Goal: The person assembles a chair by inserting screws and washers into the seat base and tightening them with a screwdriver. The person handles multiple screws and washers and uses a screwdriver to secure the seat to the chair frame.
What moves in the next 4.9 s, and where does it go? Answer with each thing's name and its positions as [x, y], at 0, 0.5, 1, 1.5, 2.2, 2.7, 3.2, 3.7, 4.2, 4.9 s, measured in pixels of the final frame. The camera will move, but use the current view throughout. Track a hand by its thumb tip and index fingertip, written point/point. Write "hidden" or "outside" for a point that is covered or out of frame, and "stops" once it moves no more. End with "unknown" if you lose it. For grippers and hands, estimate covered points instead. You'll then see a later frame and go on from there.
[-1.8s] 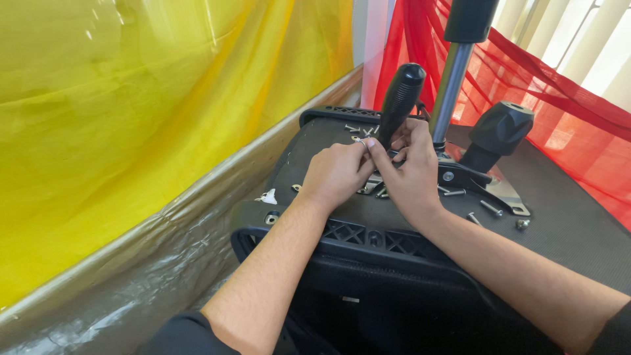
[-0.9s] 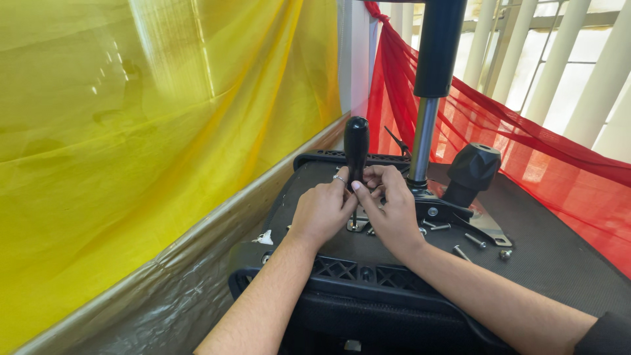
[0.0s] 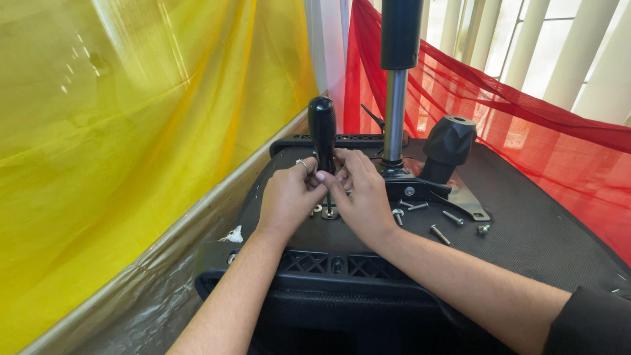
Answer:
black-handled screwdriver: [324, 146] [323, 146] [319, 147] [321, 153] [308, 145] [277, 152] [281, 148] [286, 146] [294, 146] [301, 142]
left hand: [329, 179]/[318, 178] [328, 185]/[327, 173] [331, 182]/[325, 172] [330, 189]/[322, 174] [321, 162]/[309, 148] [296, 157]/[290, 144] [305, 156]/[284, 155] [306, 159]/[296, 147] [304, 159]/[295, 144] [316, 159]/[297, 149]
right hand: [321, 175]/[330, 154] [320, 181]/[339, 152] [323, 180]/[327, 160] [326, 182]/[325, 160] [312, 188]/[322, 148] [311, 197]/[310, 190] [317, 192]/[309, 187] [316, 194]/[311, 192] [317, 194]/[313, 192] [315, 199]/[315, 197]

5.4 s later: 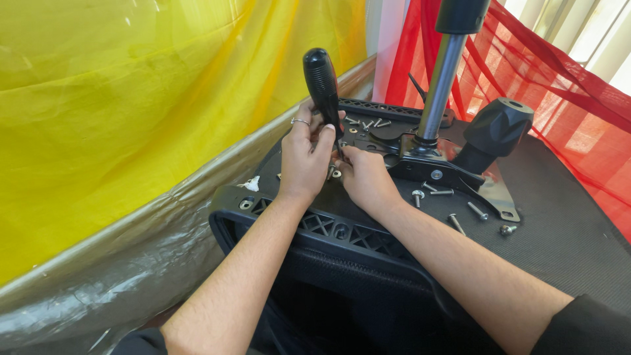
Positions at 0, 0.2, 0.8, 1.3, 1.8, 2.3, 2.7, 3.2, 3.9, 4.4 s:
black-handled screwdriver: [327, 103] [329, 101] [331, 100] [331, 105] [326, 101] [342, 102] [348, 101] [339, 112] [318, 117] [336, 103]
left hand: [330, 126]/[326, 96] [330, 125]/[327, 102] [342, 123]/[338, 103] [346, 125]/[339, 111] [346, 125]/[327, 114] [350, 130]/[336, 118] [351, 131]/[336, 112] [351, 132]/[330, 118] [344, 124]/[318, 128] [341, 122]/[327, 107]
right hand: [335, 160]/[334, 158] [337, 161]/[337, 157] [339, 163]/[339, 159] [340, 165]/[336, 158] [339, 164]/[340, 154] [343, 165]/[345, 161] [343, 165]/[342, 159] [344, 170]/[340, 162] [334, 169]/[334, 157] [340, 168]/[339, 158]

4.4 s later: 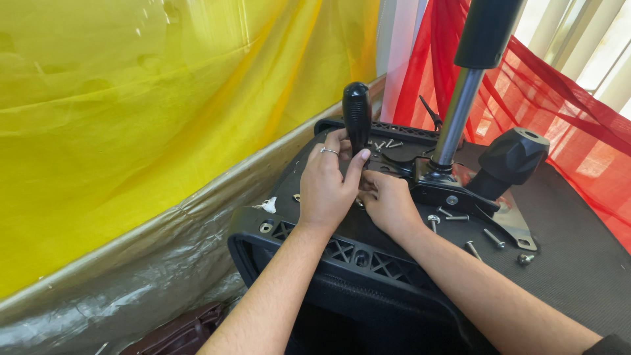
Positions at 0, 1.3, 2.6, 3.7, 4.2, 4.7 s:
black-handled screwdriver: [358, 130] [359, 119] [372, 124] [381, 122] [372, 121] [380, 122]
left hand: [366, 151]/[352, 135] [374, 140]/[367, 130] [393, 151]/[367, 122] [391, 144]/[378, 123] [381, 144]/[376, 121] [393, 151]/[376, 143]
right hand: [357, 192]/[357, 182] [363, 185]/[363, 180] [366, 187]/[371, 178] [373, 178]/[372, 174] [371, 175]/[369, 165] [376, 163]/[384, 154]

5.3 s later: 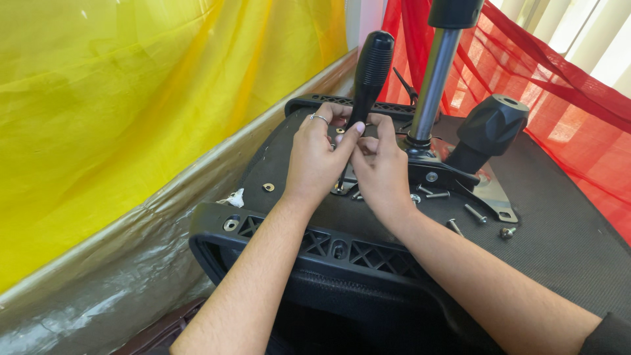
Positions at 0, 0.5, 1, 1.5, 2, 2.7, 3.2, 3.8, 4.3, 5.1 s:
black-handled screwdriver: [365, 96] [357, 98] [342, 97] [359, 97] [362, 99] [362, 92] [357, 94] [374, 97] [374, 99] [377, 115]
left hand: [361, 124]/[351, 111] [360, 121]/[352, 109] [362, 123]/[347, 118] [366, 129]/[342, 118] [366, 124]/[352, 108] [357, 121]/[353, 111] [355, 118]/[348, 114] [369, 136]/[358, 114] [349, 181]/[340, 159] [326, 191]/[338, 181]
right hand: [351, 142]/[364, 121] [354, 137]/[346, 122] [349, 146]/[349, 126] [341, 145]/[357, 128] [344, 141]/[368, 114] [354, 137]/[363, 107] [361, 135]/[363, 109] [356, 90]/[402, 32] [364, 100]/[376, 36] [389, 104]/[364, 53]

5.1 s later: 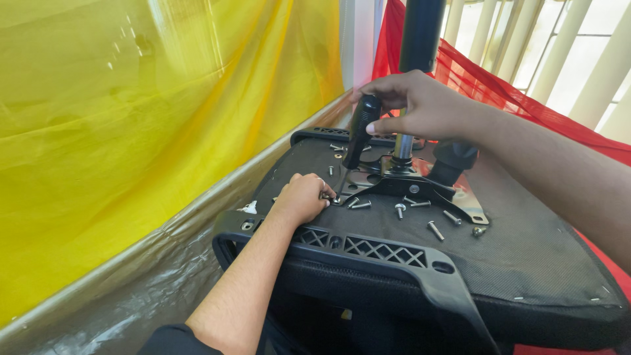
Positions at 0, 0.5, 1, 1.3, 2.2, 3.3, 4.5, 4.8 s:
black-handled screwdriver: [359, 139] [391, 164] [372, 169] [377, 181] [379, 190] [369, 168] [345, 163] [356, 153]
left hand: [325, 206]/[335, 198] [327, 207]/[337, 197] [326, 207]/[338, 198] [325, 207]/[337, 198] [326, 207]/[337, 198] [329, 204]/[337, 196] [341, 196]/[337, 191] [330, 192]/[340, 186]
right hand: [367, 131]/[347, 95] [400, 178]/[411, 150] [376, 168]/[387, 154] [375, 174]/[394, 174] [388, 193]/[394, 189] [368, 161]/[387, 140] [346, 153]/[355, 118] [351, 138]/[373, 117]

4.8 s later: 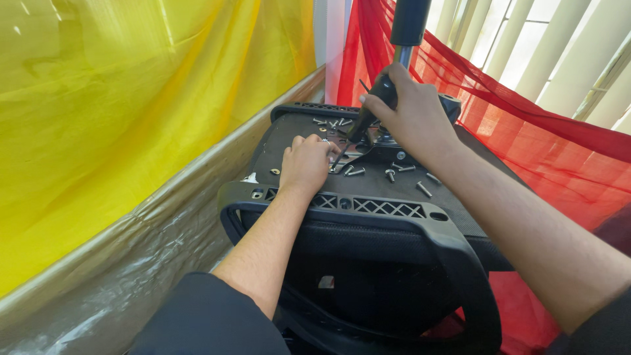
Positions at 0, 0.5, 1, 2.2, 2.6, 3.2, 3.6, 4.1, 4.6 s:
black-handled screwdriver: [368, 115] [356, 124] [349, 118] [347, 109] [350, 110] [346, 107] [354, 109] [345, 110] [344, 113]
left hand: [329, 160]/[339, 154] [349, 154]/[337, 161] [337, 148]/[334, 143] stops
right hand: [365, 100]/[383, 81] [347, 116]/[375, 73] [342, 149]/[347, 120] [335, 133]/[349, 121] [336, 130]/[347, 122] [337, 130]/[349, 118] [336, 128]/[343, 117] [340, 132]/[343, 113] [337, 135]/[347, 107]

